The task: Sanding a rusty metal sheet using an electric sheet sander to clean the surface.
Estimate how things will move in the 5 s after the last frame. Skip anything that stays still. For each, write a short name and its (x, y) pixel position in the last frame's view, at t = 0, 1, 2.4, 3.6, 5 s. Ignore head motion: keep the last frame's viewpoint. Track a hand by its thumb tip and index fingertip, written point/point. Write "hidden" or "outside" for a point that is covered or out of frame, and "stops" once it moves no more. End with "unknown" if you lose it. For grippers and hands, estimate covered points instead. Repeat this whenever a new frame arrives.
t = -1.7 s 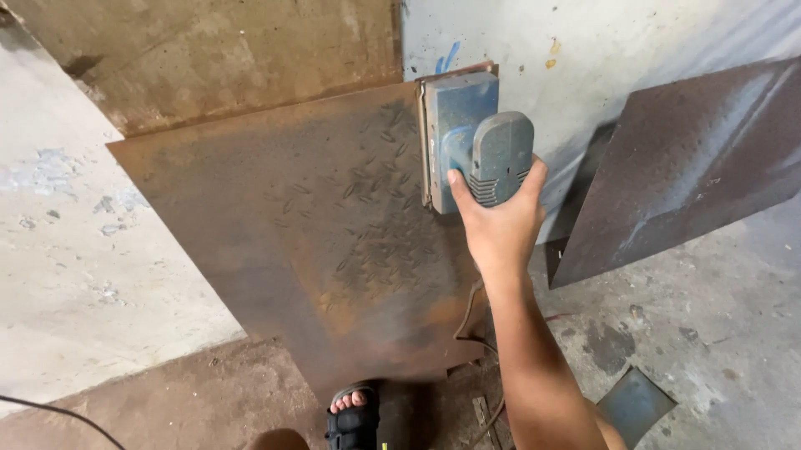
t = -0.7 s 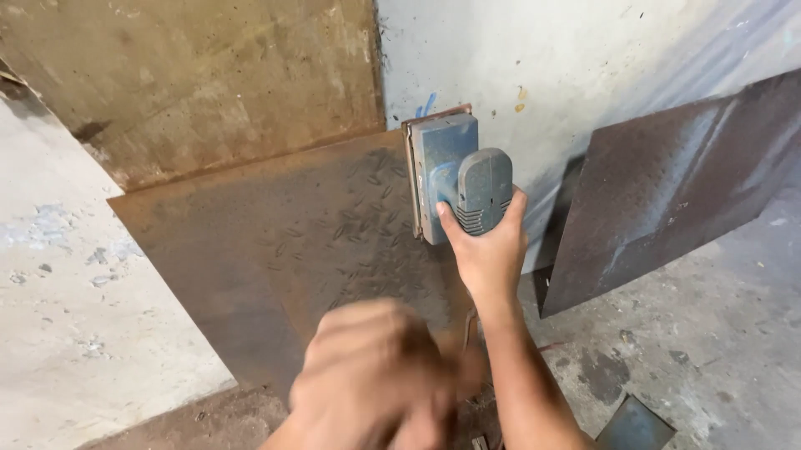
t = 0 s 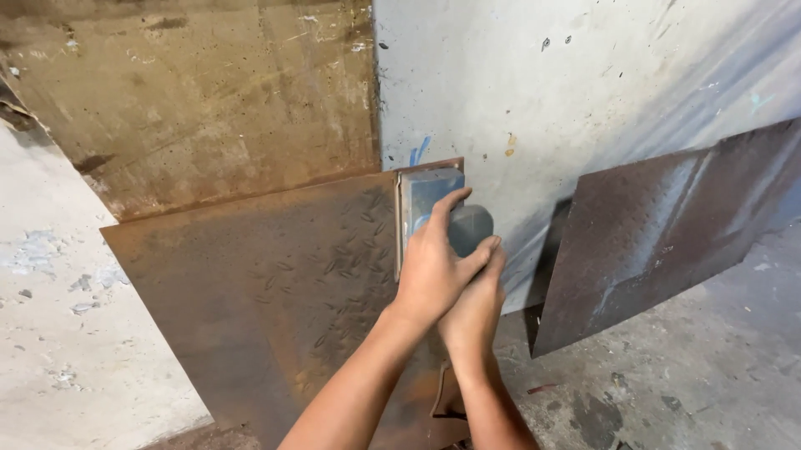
blue-gray electric sheet sander: (443, 228) (462, 231) (440, 228) (436, 235) (462, 272)
left hand: (492, 247)/(463, 190) (519, 239)/(490, 210) (494, 240)/(472, 208) (491, 243)/(461, 217) (514, 289)/(489, 262)
right hand: (441, 262)/(482, 247) (461, 267)/(497, 245) (428, 270)/(478, 247) (431, 282)/(472, 252) (456, 312)/(495, 293)

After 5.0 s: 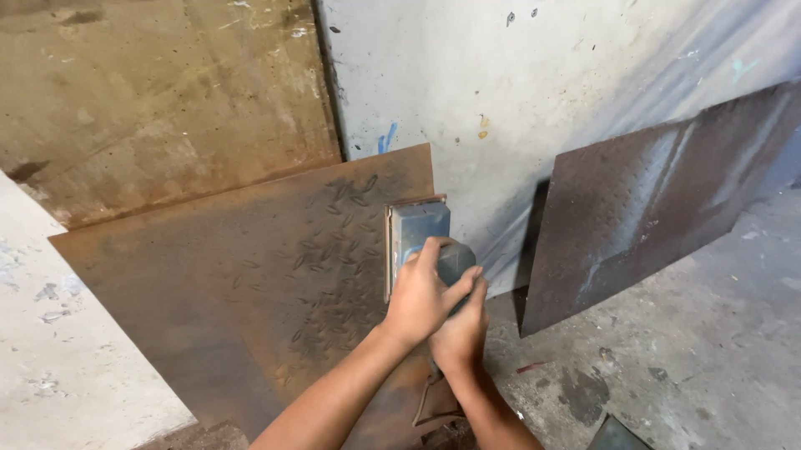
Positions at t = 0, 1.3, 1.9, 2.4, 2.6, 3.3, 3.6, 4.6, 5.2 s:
blue-gray electric sheet sander: (429, 259) (444, 250) (454, 236) (446, 241) (441, 239) (425, 242) (441, 238) stops
left hand: (478, 274)/(454, 248) (492, 268)/(471, 238) (470, 278)/(459, 228) (462, 296)/(450, 241) (460, 300)/(443, 239) (360, 275)/(354, 232) (347, 283)/(347, 243) (355, 288)/(356, 243) (354, 295)/(355, 244)
right hand: (427, 299)/(467, 278) (437, 265)/(476, 257) (463, 272)/(483, 253) (465, 259)/(472, 258) (432, 270)/(473, 264) (412, 264)/(464, 252) (429, 257)/(479, 249) stops

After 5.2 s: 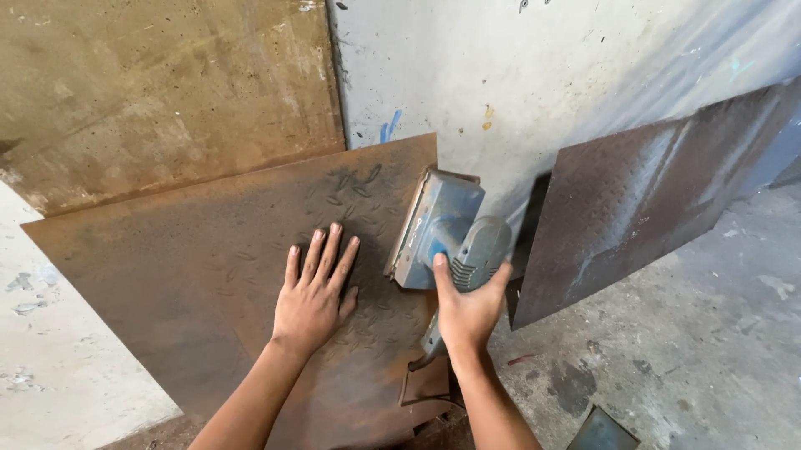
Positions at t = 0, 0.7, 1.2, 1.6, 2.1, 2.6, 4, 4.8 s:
blue-gray electric sheet sander: (448, 236) (449, 236) (446, 238) (447, 239) (442, 239) (440, 249) (433, 247) (439, 242)
left hand: (354, 292)/(357, 241) (305, 252)/(292, 206) (300, 253)/(292, 211) (297, 254)/(292, 213) (295, 255)/(291, 214) (295, 257)/(292, 218) stops
right hand: (436, 253)/(487, 251) (441, 257)/(492, 251) (429, 256)/(481, 253) (439, 257)/(489, 254) (424, 261)/(477, 253) (430, 269)/(478, 266) (415, 272)/(467, 261) (422, 263)/(474, 254)

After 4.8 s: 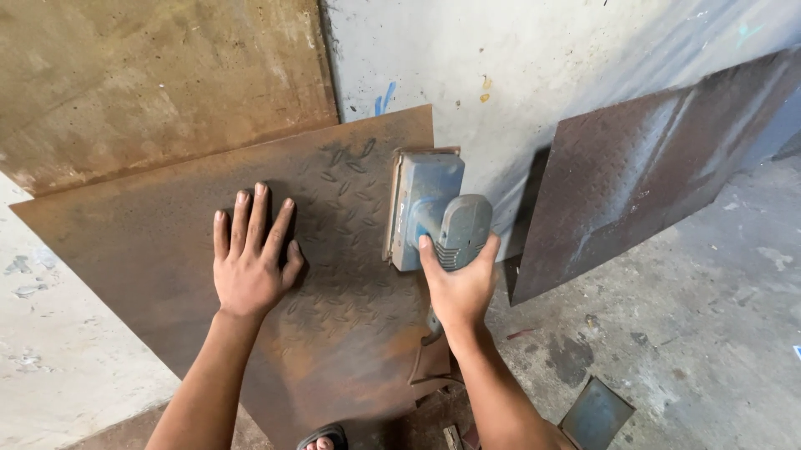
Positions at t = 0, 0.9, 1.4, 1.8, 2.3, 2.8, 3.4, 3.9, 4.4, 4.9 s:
blue-gray electric sheet sander: (438, 216) (421, 231) (432, 228) (427, 231) (408, 256) (428, 238) (422, 239) (447, 228) (412, 265) (439, 246)
left hand: (292, 241)/(292, 201) (293, 244)/(293, 204) (293, 245)/(294, 205) (295, 248)/(296, 209) (295, 255)/(299, 216) (295, 259)/(299, 220) (298, 262)/(302, 223) stops
right hand: (421, 237)/(474, 227) (404, 257)/(456, 245) (416, 250)/(467, 241) (410, 256)/(461, 243) (393, 289)/(443, 266) (413, 261)/(464, 243) (410, 268)/(460, 247) (436, 245)/(484, 238) (394, 295)/(444, 275) (431, 267)/(477, 258)

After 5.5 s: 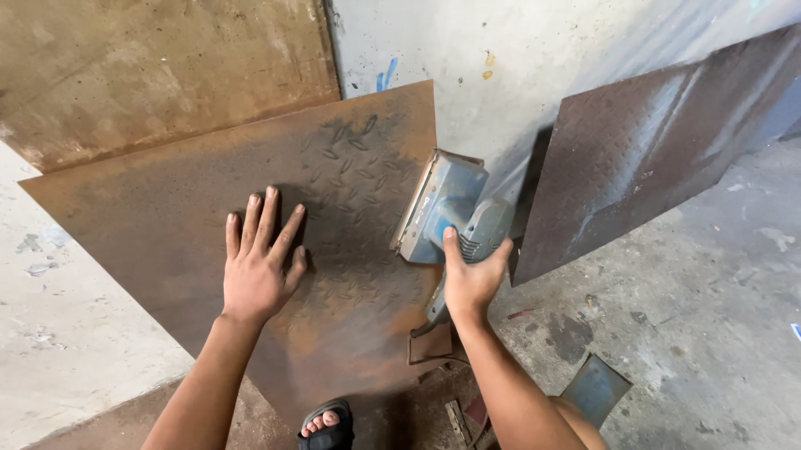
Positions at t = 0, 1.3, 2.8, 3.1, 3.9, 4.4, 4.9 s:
blue-gray electric sheet sander: (453, 215) (458, 199) (452, 189) (458, 171) (446, 180) (428, 205) (424, 207)
right hand: (454, 235)/(493, 235) (456, 208)/(496, 211) (439, 198)/(486, 200) (455, 182)/(499, 185) (435, 193)/(484, 192) (409, 225)/(459, 215) (409, 234)/(462, 218)

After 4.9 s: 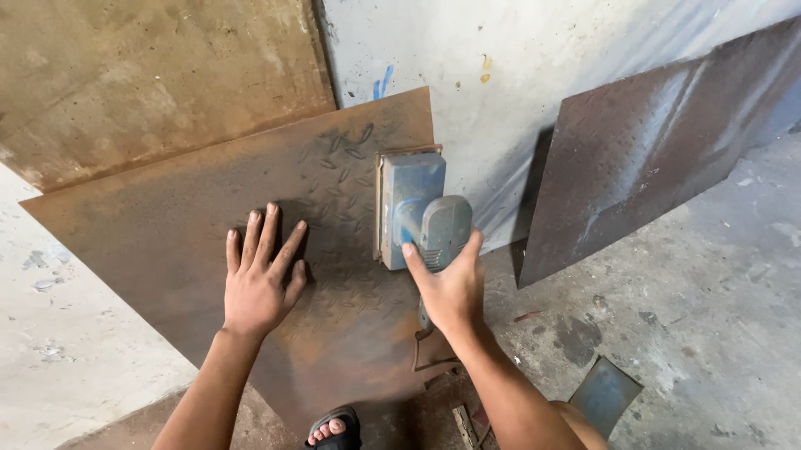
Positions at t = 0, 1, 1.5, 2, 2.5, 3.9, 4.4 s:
blue-gray electric sheet sander: (422, 215) (403, 209) (384, 193) (375, 189) (378, 182) (392, 176) (385, 182)
right hand: (407, 243)/(461, 226) (395, 251)/(445, 222) (377, 235)/(432, 201) (365, 219)/(422, 189) (365, 211)/(425, 180) (379, 203)/(436, 173) (374, 212)/(431, 176)

